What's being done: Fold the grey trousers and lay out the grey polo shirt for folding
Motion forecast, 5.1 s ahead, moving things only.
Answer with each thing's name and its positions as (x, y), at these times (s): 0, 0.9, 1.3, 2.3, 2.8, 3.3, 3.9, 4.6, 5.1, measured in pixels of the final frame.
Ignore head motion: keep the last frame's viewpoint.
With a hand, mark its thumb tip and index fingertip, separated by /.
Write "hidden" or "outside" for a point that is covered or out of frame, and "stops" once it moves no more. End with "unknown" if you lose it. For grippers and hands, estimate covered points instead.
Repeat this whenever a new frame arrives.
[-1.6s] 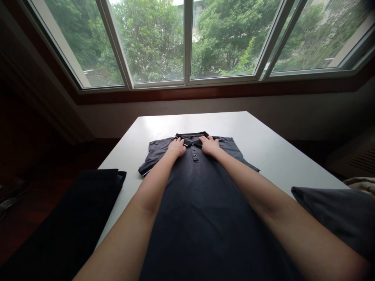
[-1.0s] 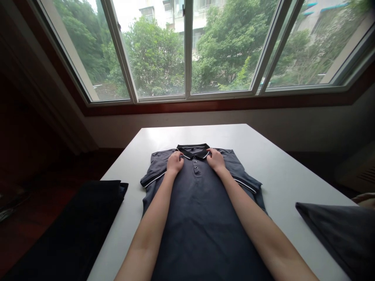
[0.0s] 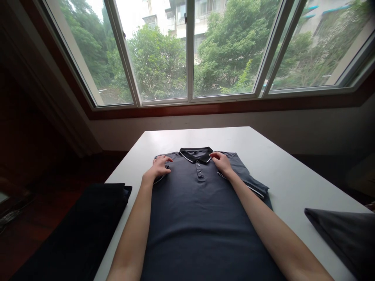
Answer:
grey polo shirt: (203, 215) (201, 217) (202, 218) (204, 219) (206, 221) (209, 221) (208, 220) stops
left hand: (169, 171)/(173, 163) (131, 161)/(136, 156) (141, 155)/(146, 152) (179, 164)/(176, 159) unknown

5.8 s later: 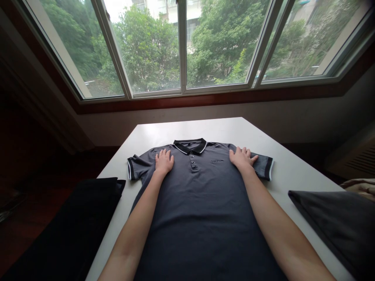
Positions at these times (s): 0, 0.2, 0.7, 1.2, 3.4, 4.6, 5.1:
grey polo shirt: (198, 208) (198, 208) (198, 208) (198, 208) (196, 196) (195, 200) (195, 199)
left hand: (173, 156)/(170, 151) (173, 156)/(170, 151) (171, 156)/(171, 154) (163, 170)/(167, 168) (240, 209)/(234, 193) stops
right hand: (233, 150)/(238, 149) (233, 150)/(238, 149) (232, 150)/(235, 148) (237, 191)/(224, 181) (263, 161)/(265, 163) (235, 156)/(232, 157) (226, 160)/(224, 160)

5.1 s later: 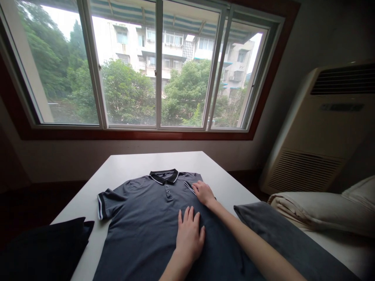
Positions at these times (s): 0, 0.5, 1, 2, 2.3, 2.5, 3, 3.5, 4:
grey polo shirt: (170, 229) (170, 231) (165, 232) (171, 235) (172, 236) (172, 236) (172, 237) stops
left hand: (205, 226)/(201, 213) (188, 209)/(189, 204) (107, 201)/(91, 200) (120, 191)/(127, 182) (131, 202)/(141, 197) (138, 202)/(143, 198) (139, 200)/(139, 193) (132, 199)/(125, 195) (118, 201)/(118, 203)

